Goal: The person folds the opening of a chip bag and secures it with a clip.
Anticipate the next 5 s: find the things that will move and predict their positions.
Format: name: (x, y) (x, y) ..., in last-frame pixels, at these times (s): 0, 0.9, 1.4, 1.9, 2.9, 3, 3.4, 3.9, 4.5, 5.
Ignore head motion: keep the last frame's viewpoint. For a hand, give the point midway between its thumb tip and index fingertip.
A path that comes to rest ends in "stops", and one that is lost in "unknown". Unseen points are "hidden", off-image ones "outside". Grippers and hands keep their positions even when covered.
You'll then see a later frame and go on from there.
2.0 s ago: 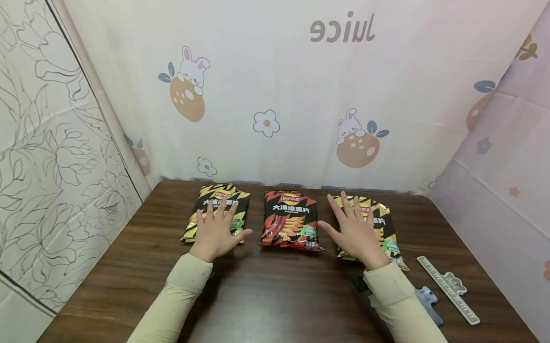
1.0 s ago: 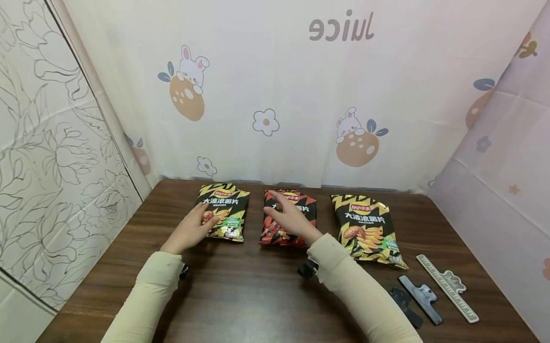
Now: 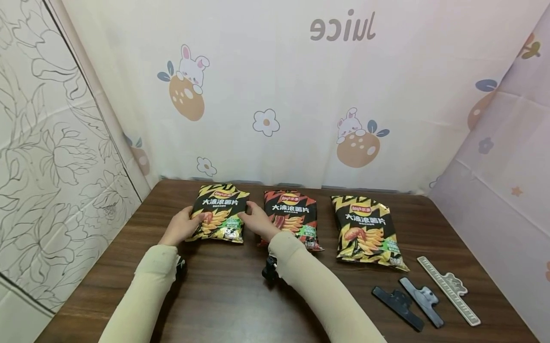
yellow and black chip bag: (218, 212) (219, 213) (218, 213) (218, 215) (220, 221) (220, 221) (225, 223) (234, 230) (245, 235) (259, 236)
left hand: (206, 210) (204, 209) (203, 209) (202, 210) (202, 215) (203, 215) (209, 219) (218, 226) (230, 232) (240, 234)
right hand: (250, 207) (251, 209) (251, 208) (254, 208) (254, 213) (255, 213) (260, 214) (270, 220) (283, 226) (297, 228)

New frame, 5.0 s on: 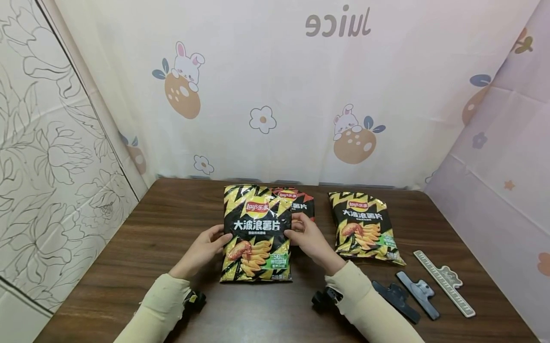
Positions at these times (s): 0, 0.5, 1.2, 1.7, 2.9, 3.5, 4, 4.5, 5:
yellow and black chip bag: (257, 233) (270, 236) (283, 237) stops
left hand: (238, 232) (249, 234) (261, 235) (268, 233) (268, 226) (268, 227) (268, 227) (264, 223) (255, 204)
right hand: (295, 224) (309, 228) (321, 231) (326, 232) (328, 228) (329, 215) stops

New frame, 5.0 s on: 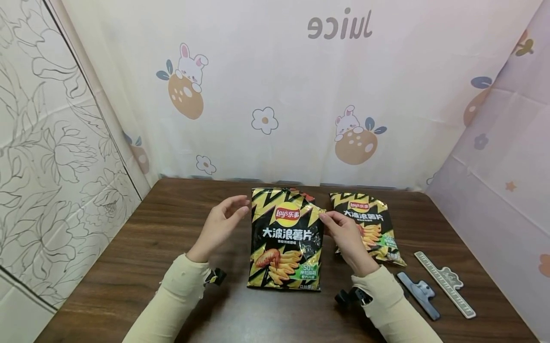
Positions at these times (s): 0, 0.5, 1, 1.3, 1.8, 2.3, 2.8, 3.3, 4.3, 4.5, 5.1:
left hand: (256, 204) (275, 193) (293, 187) (298, 184) (298, 193) (299, 195) (300, 194) (300, 194) (296, 195) (296, 195) (303, 196)

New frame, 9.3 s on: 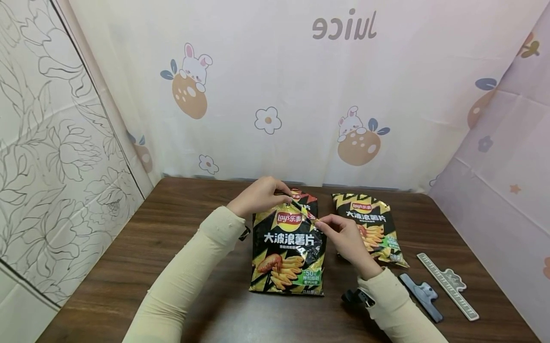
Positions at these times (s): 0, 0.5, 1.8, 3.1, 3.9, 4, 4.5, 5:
right hand: (324, 225) (326, 227) (371, 231) (401, 269) (399, 281) (399, 283) (399, 287) (405, 293)

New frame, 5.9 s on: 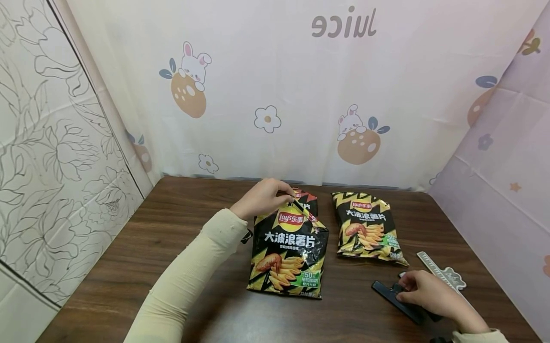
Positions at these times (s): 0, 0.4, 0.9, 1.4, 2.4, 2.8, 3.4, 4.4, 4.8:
black bag clip: (398, 301) (396, 299) (394, 296) (388, 285) (365, 242) (352, 228) (337, 213) (320, 210) (317, 212)
right hand: (408, 295) (405, 289) (403, 283) (397, 274) (377, 233) (365, 220) (350, 206) (336, 206) (332, 207)

